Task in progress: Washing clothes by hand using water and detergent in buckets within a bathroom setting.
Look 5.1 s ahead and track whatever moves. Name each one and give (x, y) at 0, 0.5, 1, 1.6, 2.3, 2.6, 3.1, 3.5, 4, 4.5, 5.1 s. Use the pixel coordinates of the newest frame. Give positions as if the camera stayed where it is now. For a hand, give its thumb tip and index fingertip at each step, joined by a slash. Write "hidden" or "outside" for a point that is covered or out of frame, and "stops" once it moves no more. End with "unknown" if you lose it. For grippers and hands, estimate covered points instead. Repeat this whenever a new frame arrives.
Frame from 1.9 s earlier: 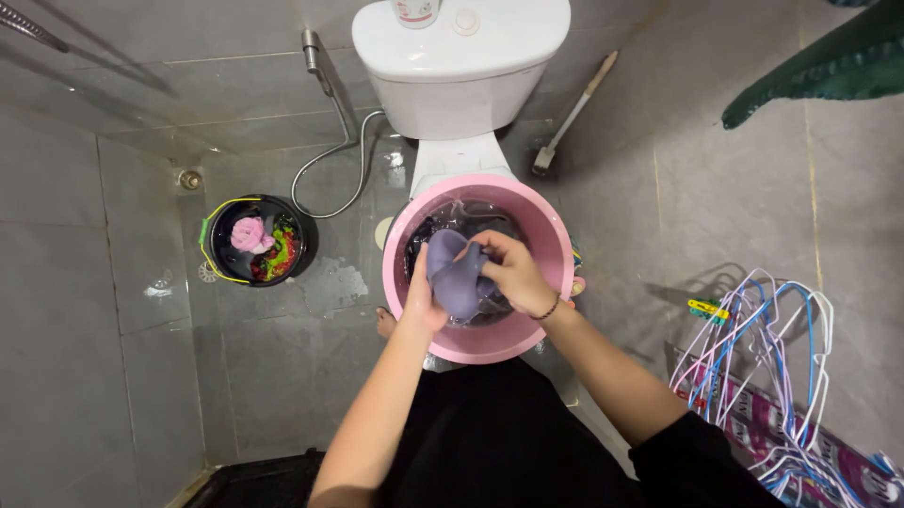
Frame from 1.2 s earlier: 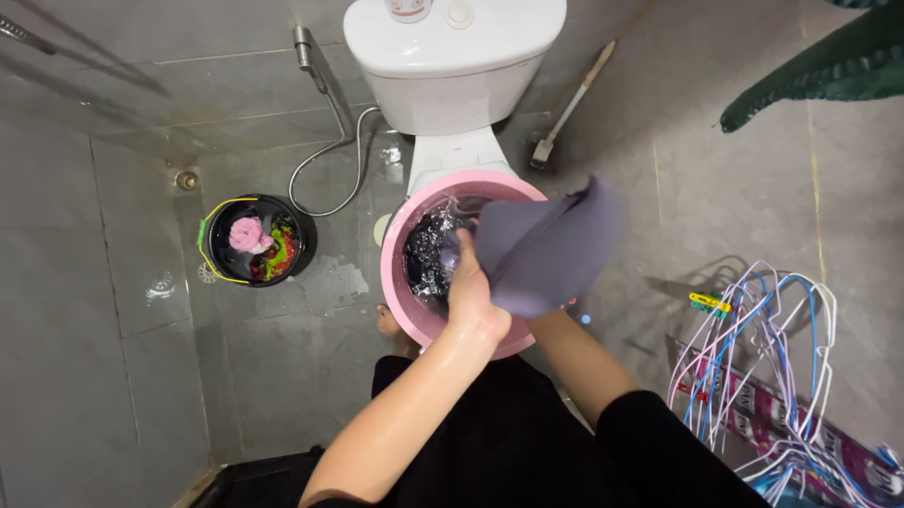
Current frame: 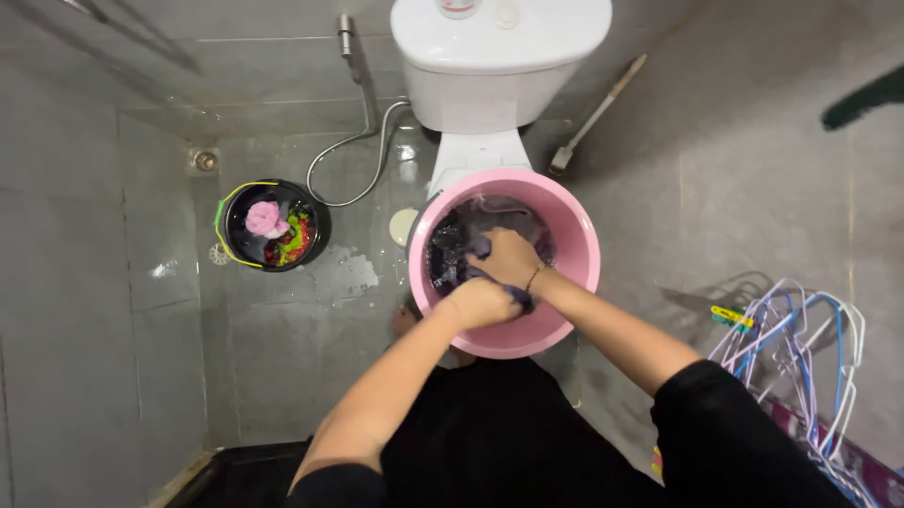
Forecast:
lavender-purple garment: (494, 275) (321, 259) (268, 229) stops
black underwear: (448, 251) (448, 251) (448, 251) (448, 251) (457, 263) (473, 276) (529, 220) (481, 237) (480, 239) (486, 273) (476, 262)
left hand: (509, 308)/(505, 311) (292, 316)/(291, 304) (234, 335)/(232, 329) (429, 277)/(432, 269) (444, 293)/(434, 283) (468, 261)/(466, 259) (485, 202)/(488, 197) (458, 259)/(444, 242) (465, 272)/(462, 269) (490, 257)/(497, 254) (459, 255)/(459, 259)
right hand: (470, 262)/(477, 244) (272, 262)/(278, 234) (313, 237)/(306, 215) (483, 271)/(496, 235) (534, 305)/(546, 291) (499, 304)/(498, 264) (529, 245)/(522, 218) (484, 281)/(485, 232) (497, 281)/(504, 263) (477, 292)/(488, 282) (488, 307)/(472, 256)

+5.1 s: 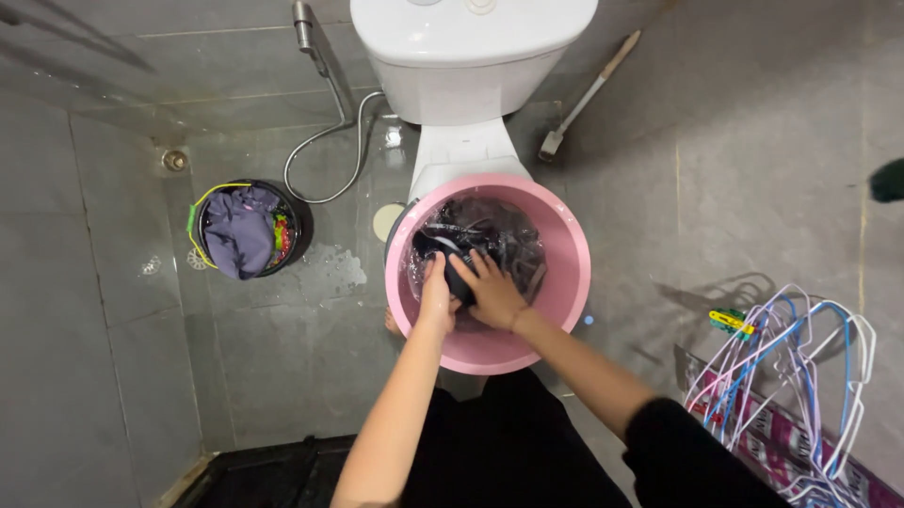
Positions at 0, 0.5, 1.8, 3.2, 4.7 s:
black underwear: (453, 268) (453, 271) (525, 256) (267, 272) (240, 224)
gray padded bra: (507, 274) (507, 274) (507, 274) (507, 274) (488, 261)
left hand: (438, 255)/(439, 258) (438, 273)/(436, 271) (447, 227)/(474, 222) (205, 271)/(203, 258) (463, 310)/(459, 299)
right hand: (469, 309)/(451, 256) (468, 280)/(462, 274) (555, 217)/(498, 204) (271, 261)/(298, 221) (489, 273)/(498, 250)

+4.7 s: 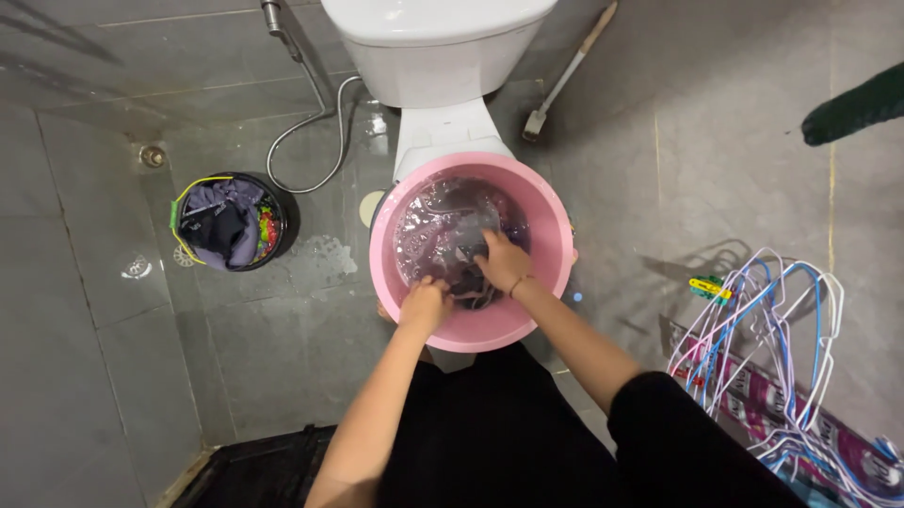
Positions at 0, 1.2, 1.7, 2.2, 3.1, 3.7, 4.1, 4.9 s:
gray padded bra: (468, 247) (439, 238) (462, 240) (469, 279) (455, 254) (494, 260) (477, 249) (461, 275)
left hand: (450, 298)/(447, 288) (413, 217)/(441, 222) (440, 269)/(444, 268) (431, 243)/(464, 247) (427, 260)/(430, 262) (459, 220)/(474, 213) (437, 222)/(419, 224) (444, 281)/(424, 267)
right hand: (475, 260)/(483, 236) (433, 214)/(446, 214) (461, 264)/(450, 249) (435, 305)/(457, 266) (463, 242)/(467, 245) (517, 210)/(485, 219) (537, 208)/(482, 192) (445, 256)/(442, 252)

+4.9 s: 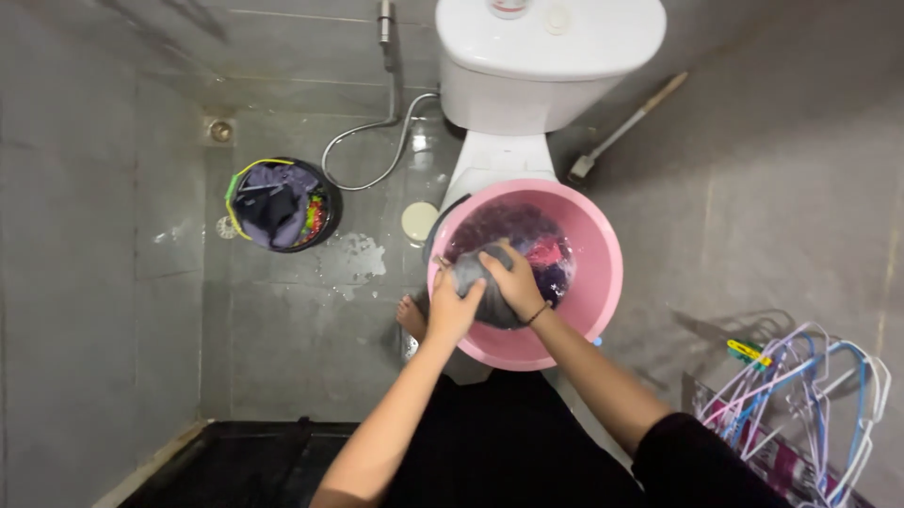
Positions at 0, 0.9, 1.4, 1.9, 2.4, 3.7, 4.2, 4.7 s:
gray padded bra: (484, 282) (270, 204) stops
bright pink underwear: (545, 253) (545, 253) (545, 253) (518, 248) (481, 281) (481, 260) (481, 252) (475, 276)
left hand: (482, 280)/(463, 265) (312, 284)/(311, 279) (480, 300)/(477, 294) (480, 301)/(475, 297) (473, 244)/(483, 262) (461, 238)/(481, 245) (454, 261)/(462, 268) (460, 255)/(478, 261)
right hand: (486, 257)/(481, 254) (517, 228)/(520, 225) (496, 307)/(497, 286) (530, 253)/(547, 219) (467, 339)/(475, 331) (485, 242)/(494, 240) (492, 290)/(489, 274) (483, 250)/(490, 257)

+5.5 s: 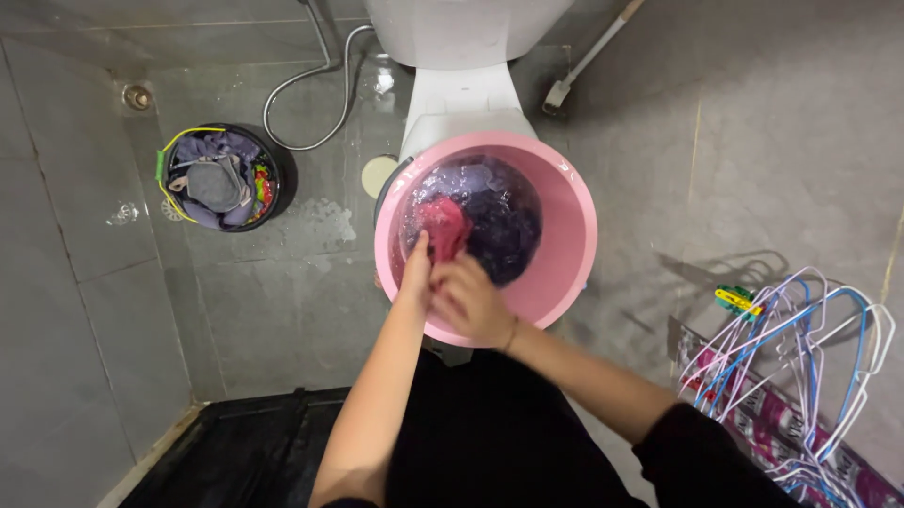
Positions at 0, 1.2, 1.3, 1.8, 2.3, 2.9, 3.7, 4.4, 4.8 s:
bright pink underwear: (445, 233) (445, 247) (455, 228) (468, 234) (452, 246) (469, 261) (238, 175) stops
dark gray underwear with light trim: (452, 261) (452, 261) (452, 261) (452, 261) (452, 261) (452, 261) (452, 261) (448, 260) (465, 286)
left hand: (424, 229)/(454, 236) (428, 235)/(442, 231) (437, 226)/(455, 226) (439, 215)/(462, 224) (457, 220)/(462, 228) (454, 233)/(465, 243) (175, 247)/(162, 245) (445, 261)/(443, 254) (438, 247)/(432, 242)
right hand: (437, 303)/(441, 298) (452, 269)/(458, 268) (466, 215)/(467, 217) (469, 226)/(466, 217) (437, 302)/(450, 273) (470, 214)/(473, 224) (445, 213)/(447, 187) (445, 288)/(449, 275) (489, 338)/(491, 331)

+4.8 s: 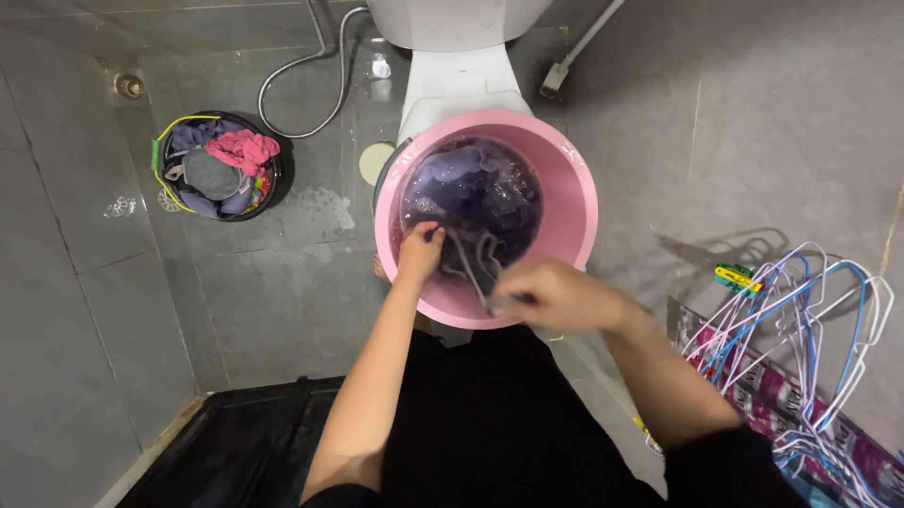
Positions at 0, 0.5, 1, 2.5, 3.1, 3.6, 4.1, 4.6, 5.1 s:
dark gray underwear with light trim: (473, 262) (467, 237) (452, 249) (450, 244) (448, 224) (459, 232) (458, 262) (474, 236) (432, 235)
left hand: (441, 227)/(434, 222) (441, 225)/(440, 225) (435, 225)/(455, 237) (426, 212)/(444, 214) (428, 215)/(435, 213) (438, 223)/(444, 227) (452, 218)/(469, 243) (447, 204)/(471, 216) (409, 213)/(429, 217)
right hand: (498, 313)/(500, 306) (475, 224)/(476, 215) (430, 302)/(440, 295) (443, 201)/(448, 212) (473, 229)/(487, 198) (474, 250)/(458, 232) (427, 315)/(442, 310) (476, 216)/(475, 214) (421, 247)/(426, 245)

